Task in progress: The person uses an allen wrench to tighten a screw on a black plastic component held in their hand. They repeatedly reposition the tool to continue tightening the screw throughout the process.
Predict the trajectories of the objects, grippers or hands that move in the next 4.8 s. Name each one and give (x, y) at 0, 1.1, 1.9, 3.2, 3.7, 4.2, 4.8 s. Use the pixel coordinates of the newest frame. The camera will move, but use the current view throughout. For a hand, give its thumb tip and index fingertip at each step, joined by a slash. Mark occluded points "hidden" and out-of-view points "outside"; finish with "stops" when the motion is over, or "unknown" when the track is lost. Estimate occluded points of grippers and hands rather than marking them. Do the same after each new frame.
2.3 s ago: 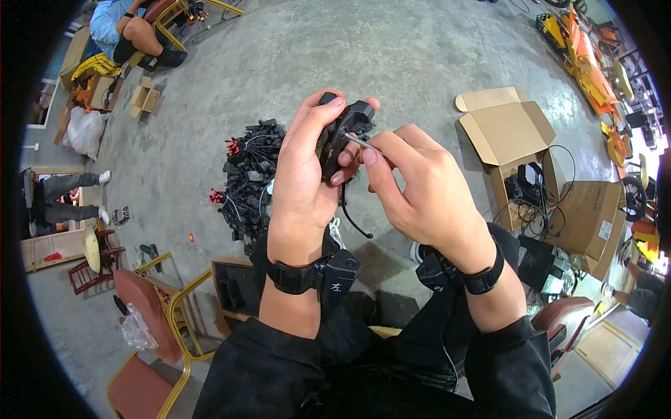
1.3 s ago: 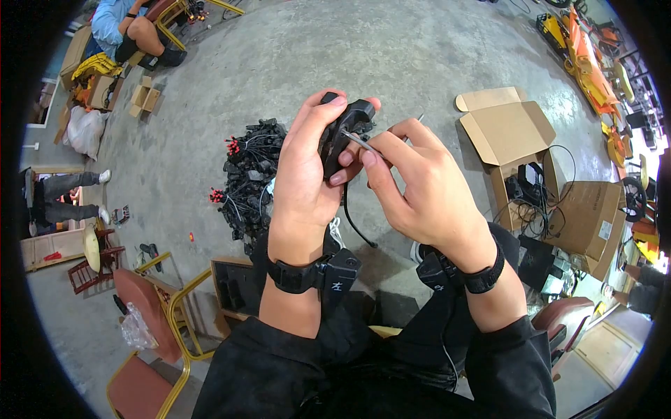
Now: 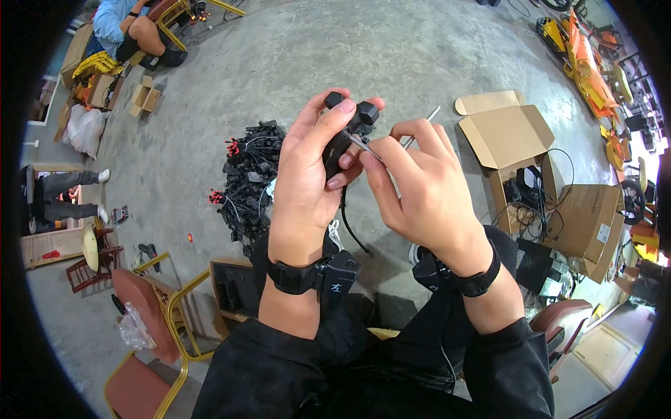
left hand: (342, 103)/(348, 94) (346, 106)/(345, 96) (351, 106)/(343, 99) (349, 108)/(349, 99) (343, 105)/(343, 98) (335, 104)/(333, 92) (341, 105)/(335, 93)
right hand: (376, 154)/(376, 151) (375, 160)/(377, 154) (373, 165)/(378, 158) (370, 161)/(376, 158) (370, 166)/(371, 159) (370, 178)/(362, 158) (370, 169)/(375, 160)

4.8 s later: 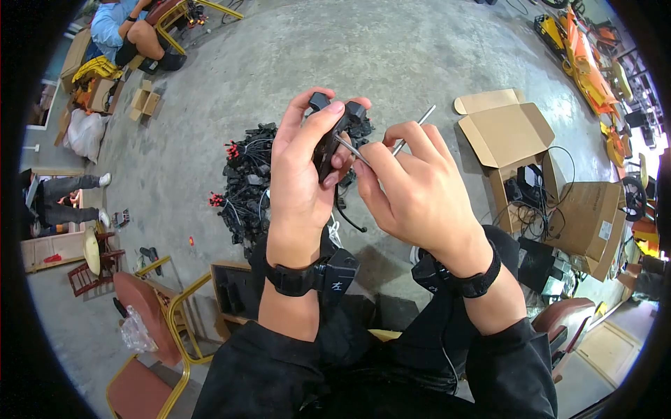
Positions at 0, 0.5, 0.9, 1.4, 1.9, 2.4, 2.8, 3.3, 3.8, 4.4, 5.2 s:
silver L-shaped allen wrench: (356, 153) (360, 147) (358, 150) (362, 146) (360, 146) (358, 152) (359, 147) (362, 143) (355, 157) (353, 157) (368, 144)
left hand: (335, 106)/(330, 94) (331, 106)/(330, 95) (337, 106)/(335, 94) (337, 106)/(335, 95) (337, 103)/(335, 93) (335, 107)/(334, 95) (333, 106)/(332, 92) (328, 105)/(330, 91) (328, 107)/(329, 94) (323, 107)/(326, 94) (335, 97)/(343, 86)
right hand: (366, 169)/(371, 160) (364, 172)/(360, 159) (364, 162)/(369, 154) (367, 169)/(363, 158) (366, 164)/(362, 178) (363, 166)/(363, 145) (362, 169)/(361, 155) (366, 168)/(359, 180) (359, 170)/(360, 151) (360, 171)/(360, 154) (372, 162)/(370, 162)

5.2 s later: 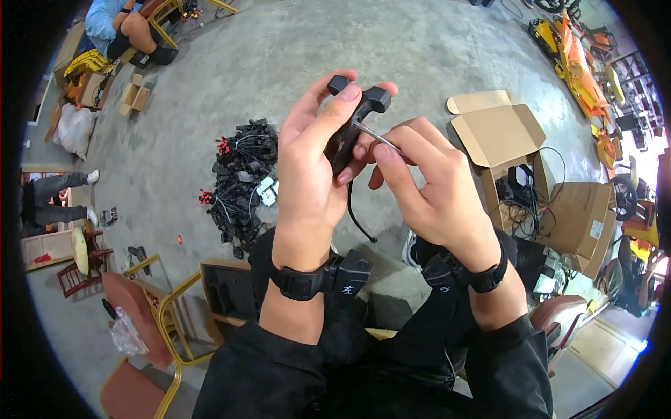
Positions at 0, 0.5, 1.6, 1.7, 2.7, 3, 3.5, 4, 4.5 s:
black plastic component with cable: (348, 126) (363, 121) stops
silver L-shaped allen wrench: (377, 137) (390, 131) (388, 133) (388, 133) (392, 129) (388, 133) (388, 129) (383, 135) (384, 134)
left hand: (348, 87)/(353, 77) (363, 83)/(374, 69) (371, 85)/(376, 77) (371, 84)/(376, 77) (376, 88)/(365, 77) stops
right hand: (381, 156)/(378, 157) (393, 152)/(387, 165) (386, 158)/(393, 154) (387, 155)/(395, 151) (393, 154)/(386, 168) (386, 154)/(391, 149) (382, 166)/(386, 172) (387, 150)/(396, 145) (383, 152)/(391, 142)

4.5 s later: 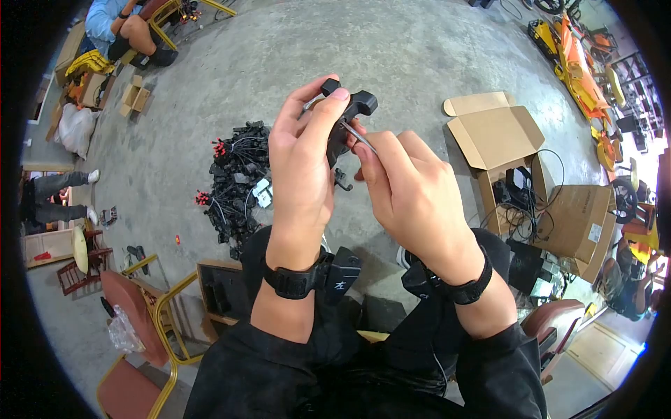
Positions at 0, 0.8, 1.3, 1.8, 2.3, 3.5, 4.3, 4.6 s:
right hand: (360, 156)/(368, 146) (360, 161)/(361, 134) (365, 157)/(361, 138) (362, 160)/(360, 157) (368, 147)/(355, 146) (364, 155)/(369, 142) (367, 153)/(370, 141) (369, 153)/(364, 161)

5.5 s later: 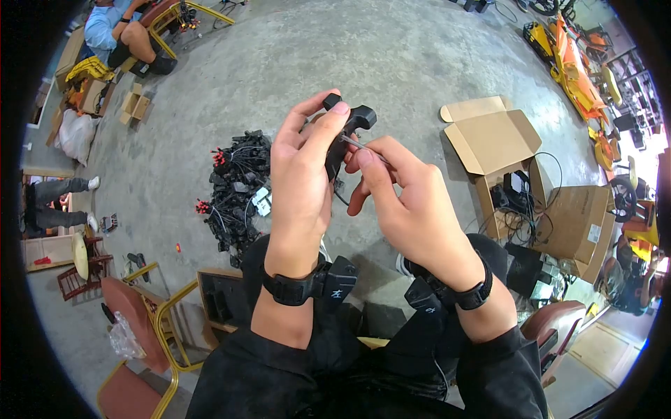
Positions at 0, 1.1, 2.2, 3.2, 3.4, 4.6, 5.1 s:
black plastic component with cable: (342, 135) (345, 135) (337, 136) (341, 137) (341, 136) (334, 128) (325, 127)
left hand: (342, 106)/(337, 97) (347, 111)/(337, 99) (338, 106)/(329, 94) (340, 107)/(334, 92) (342, 107)/(339, 91) (334, 102)/(331, 87) (322, 97)/(322, 86)
right hand: (363, 163)/(358, 165) (359, 164)/(360, 162) (359, 169)/(362, 157) (358, 171)/(362, 163) (360, 165)/(366, 157) (352, 155)/(354, 148) (350, 161)/(341, 173)

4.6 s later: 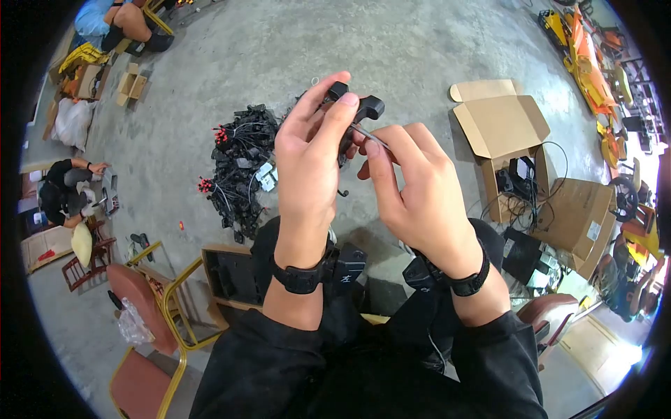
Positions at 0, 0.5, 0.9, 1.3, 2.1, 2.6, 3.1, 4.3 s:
right hand: (369, 155)/(371, 147) (367, 163)/(356, 172) (367, 156)/(370, 150) (364, 162)/(364, 159) (366, 160)/(366, 147) (368, 159)/(363, 146) (372, 152)/(371, 160) (368, 154)/(370, 140)

